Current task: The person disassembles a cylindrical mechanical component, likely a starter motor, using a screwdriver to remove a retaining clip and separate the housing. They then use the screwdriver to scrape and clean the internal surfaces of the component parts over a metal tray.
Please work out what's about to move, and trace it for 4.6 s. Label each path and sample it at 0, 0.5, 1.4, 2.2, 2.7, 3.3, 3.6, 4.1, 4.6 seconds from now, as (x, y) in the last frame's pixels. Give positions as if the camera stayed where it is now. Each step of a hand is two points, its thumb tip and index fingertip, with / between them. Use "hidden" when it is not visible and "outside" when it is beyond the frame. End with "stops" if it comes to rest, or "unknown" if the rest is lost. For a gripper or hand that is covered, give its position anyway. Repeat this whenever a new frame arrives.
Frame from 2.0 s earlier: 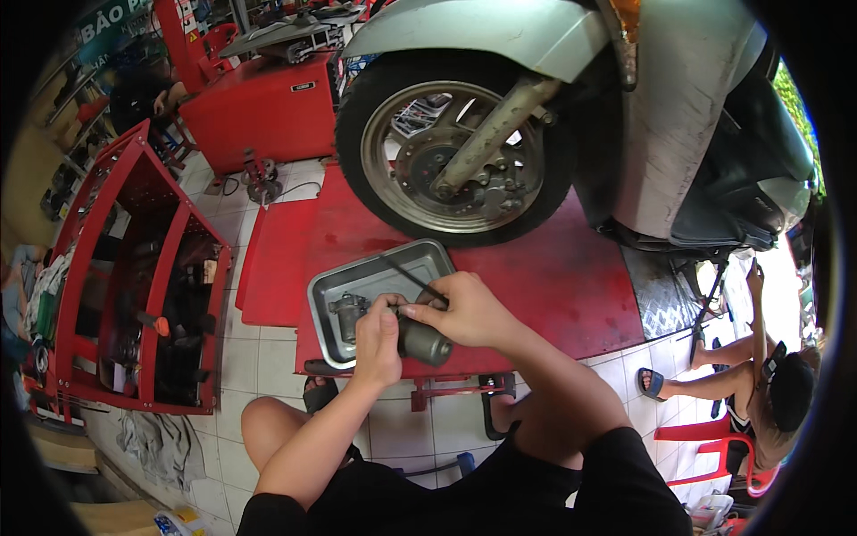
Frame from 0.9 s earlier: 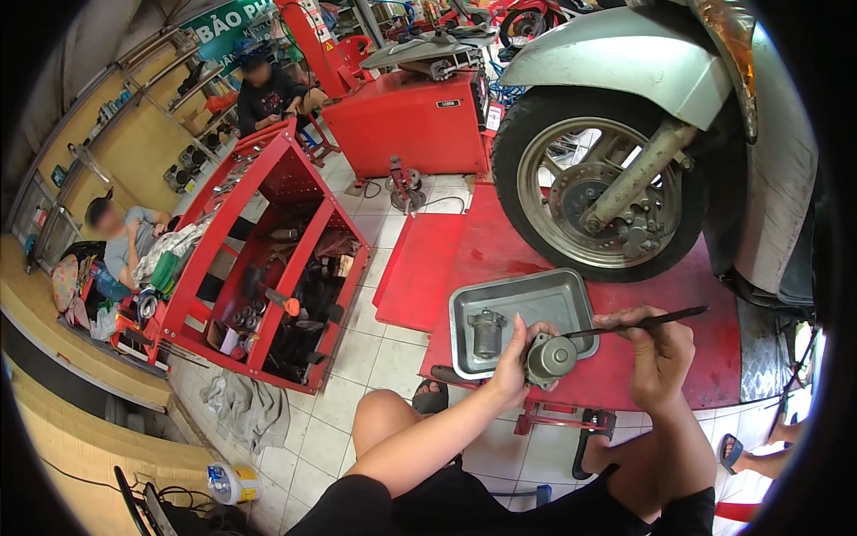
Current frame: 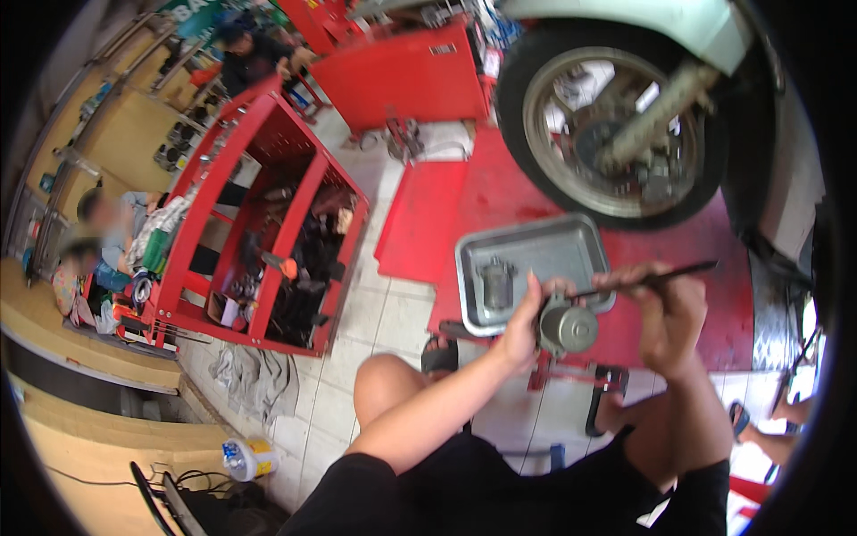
long black screwdriver: (643, 280) (633, 283) (623, 285) (652, 290) (646, 322) (622, 325) (619, 298) (628, 286) (625, 287)
left hand: (521, 275)/(573, 294) (507, 269)/(562, 291) (515, 270)/(562, 292) (517, 273)/(566, 296) (515, 280)/(566, 299) (525, 277)/(570, 295) (519, 277)/(563, 297) (535, 278)/(574, 299) (539, 282)/(575, 303)
right hand: (640, 283)/(624, 279) (629, 282)/(616, 281) (623, 284)/(608, 287) (628, 290)/(633, 282) (631, 310)/(625, 312) (617, 320)/(612, 317) (603, 305)/(607, 296) (613, 293)/(618, 270) (608, 301)/(614, 271)

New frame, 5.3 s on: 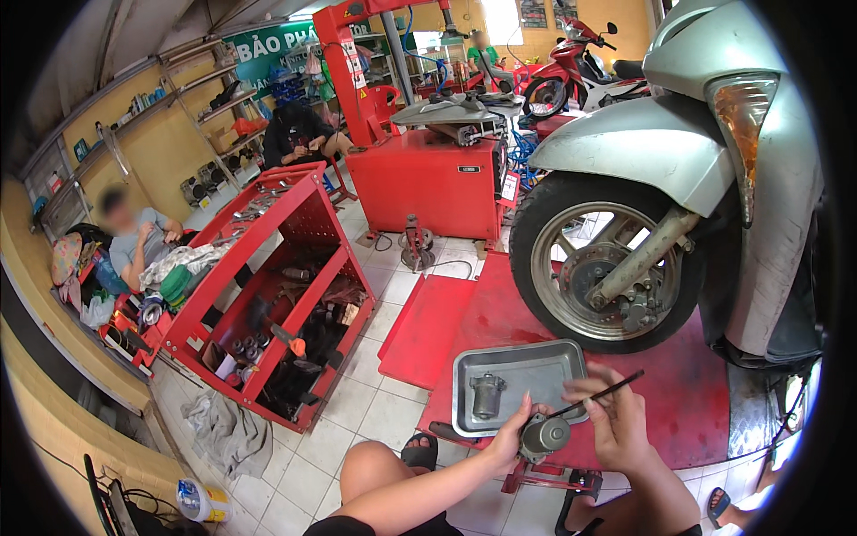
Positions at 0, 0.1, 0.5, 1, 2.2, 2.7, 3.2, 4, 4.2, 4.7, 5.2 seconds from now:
grey cylindrical starter motor: (545, 435) (544, 434) (549, 434) (536, 426) (539, 431) (538, 431) (546, 430) (545, 430) (542, 431) (546, 428) (530, 416)
long black screwdriver: (596, 395) (594, 399) (595, 397) (601, 395) (599, 403) (599, 399) (596, 414) (590, 411) (589, 417) (591, 401) (605, 390)
left hand: (523, 393)/(554, 415) (521, 394)/(552, 416) (527, 394)/(559, 416) (500, 384)/(538, 397) (508, 390)/(542, 406) (506, 389)/(540, 406) (518, 393)/(545, 406) (520, 396)/(546, 404) (520, 396)/(545, 404) (522, 390)/(546, 408) (495, 375)/(531, 395)
right hand: (578, 404)/(590, 375) (581, 412)/(588, 388) (591, 399)/(596, 385) (569, 400)/(581, 384) (574, 405)/(587, 364) (571, 404)/(584, 370) (579, 418)/(577, 394) (566, 417)/(566, 411) (565, 419)/(564, 414) (583, 407)/(573, 398) (588, 393)/(579, 387)

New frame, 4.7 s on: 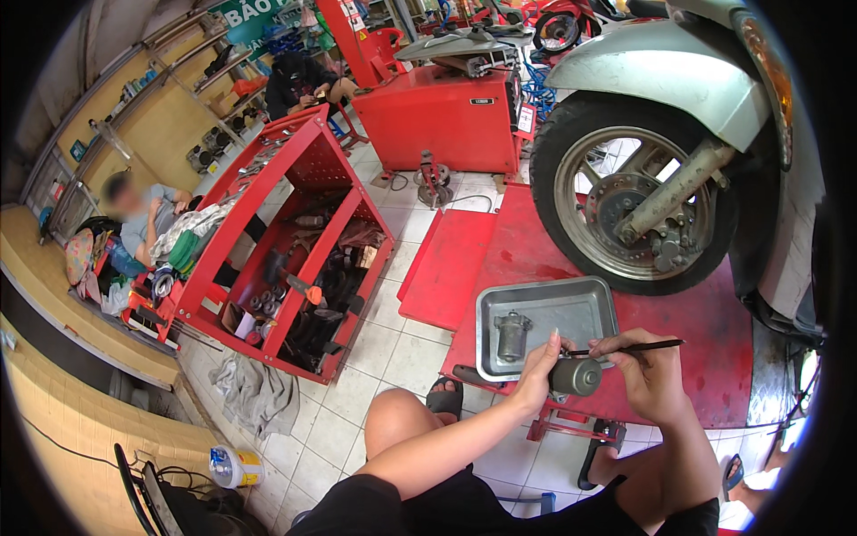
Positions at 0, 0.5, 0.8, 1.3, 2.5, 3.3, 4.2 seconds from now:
grey cylindrical starter motor: (574, 375) (558, 361) (540, 339) (552, 335) (508, 300) (532, 298) (551, 317)
long black screwdriver: (624, 348) (639, 338) (590, 346) (573, 381) (612, 345) (592, 331) (575, 346)
left hand: (550, 332)/(575, 353) (521, 316)/(560, 339) (502, 308)/(549, 321) (508, 310)/(563, 323) (470, 287)/(511, 287) (507, 294)/(532, 288) (533, 311)/(553, 311)
right hand: (615, 355)/(605, 344) (622, 339)/(612, 332) (589, 355)/(588, 341) (556, 389)/(552, 367) (602, 349)/(604, 344) (567, 343)/(568, 331) (570, 353)/(568, 340)

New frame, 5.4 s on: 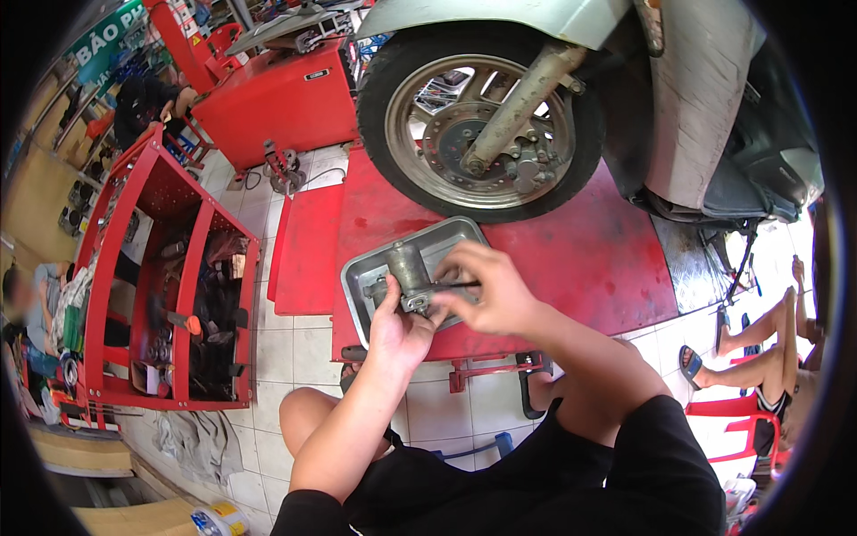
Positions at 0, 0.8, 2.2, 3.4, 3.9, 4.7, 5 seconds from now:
grey cylindrical starter motor: (410, 276) (401, 272) (455, 265) (421, 282) (418, 278) stops
long black screwdriver: (459, 285) (493, 292) (536, 285) (481, 304) (476, 305) (477, 321) (492, 311)
left hand: (387, 274)/(414, 269) (375, 270)/(400, 262) (428, 264)/(444, 260) (398, 280)/(420, 276) (396, 277)/(416, 276) stops
right hand: (444, 293)/(440, 276) (486, 291)/(471, 293) (505, 293)/(498, 269) (461, 312)/(449, 283) (465, 312)/(457, 307) (464, 320)/(451, 317) (468, 316)/(457, 313)

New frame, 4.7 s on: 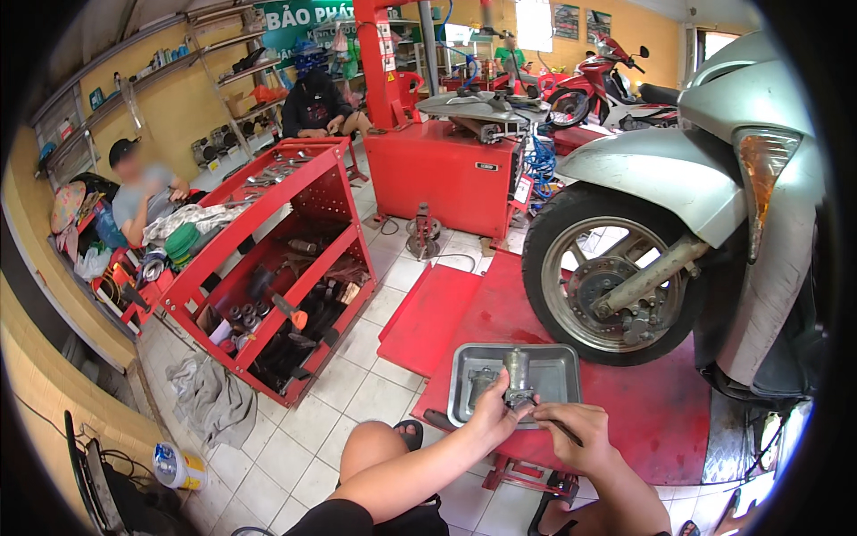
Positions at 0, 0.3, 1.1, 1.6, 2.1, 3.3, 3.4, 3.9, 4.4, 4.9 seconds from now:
grey cylindrical starter motor: (517, 378) (515, 376) (493, 362) (488, 351) (500, 347) (530, 370) stops
long black screwdriver: (558, 426) (571, 423) (567, 377) (559, 406) (560, 392) (520, 405) (521, 402) (525, 398) (527, 399) (515, 399)
left hand: (502, 371)/(517, 374) (499, 369)/(515, 374) (474, 354)/(492, 357) (465, 343)/(483, 343) (475, 344)/(490, 339) (512, 370)/(519, 369) stops
right hand: (548, 422)/(543, 416) (551, 421)/(546, 416) (573, 373)/(570, 372) (556, 419)/(560, 409) (561, 409)/(569, 400) (537, 408)/(529, 397) (539, 407)/(527, 396) (540, 404)/(532, 394) (539, 405)/(533, 394) (532, 408)/(535, 398)

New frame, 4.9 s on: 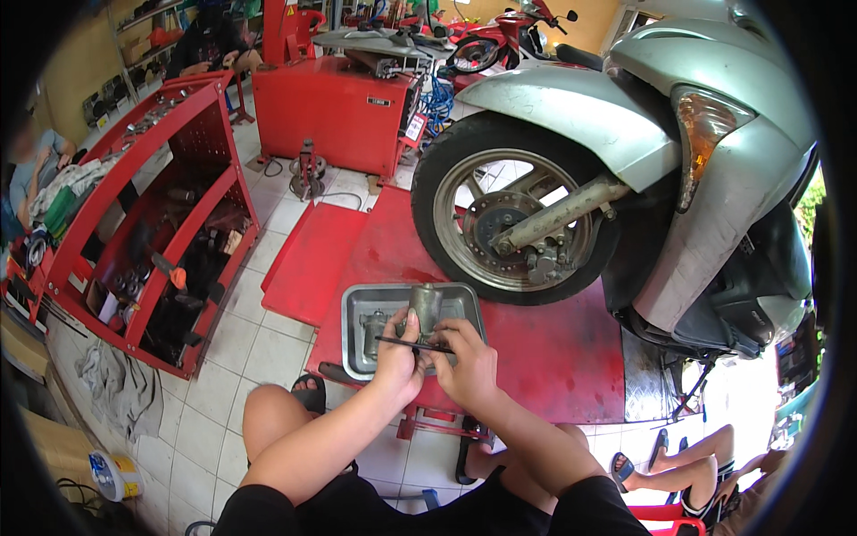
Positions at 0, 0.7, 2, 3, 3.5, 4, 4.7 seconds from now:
long black screwdriver: (415, 344) (417, 370) (503, 324) (487, 361) (489, 354) (491, 345) (487, 362)
right hand: (436, 353)/(437, 342) (427, 350)/(432, 340) (491, 337)/(486, 327) (471, 361)/(469, 355) (462, 362)/(470, 330) (464, 350)/(474, 316) (455, 362)/(451, 352)

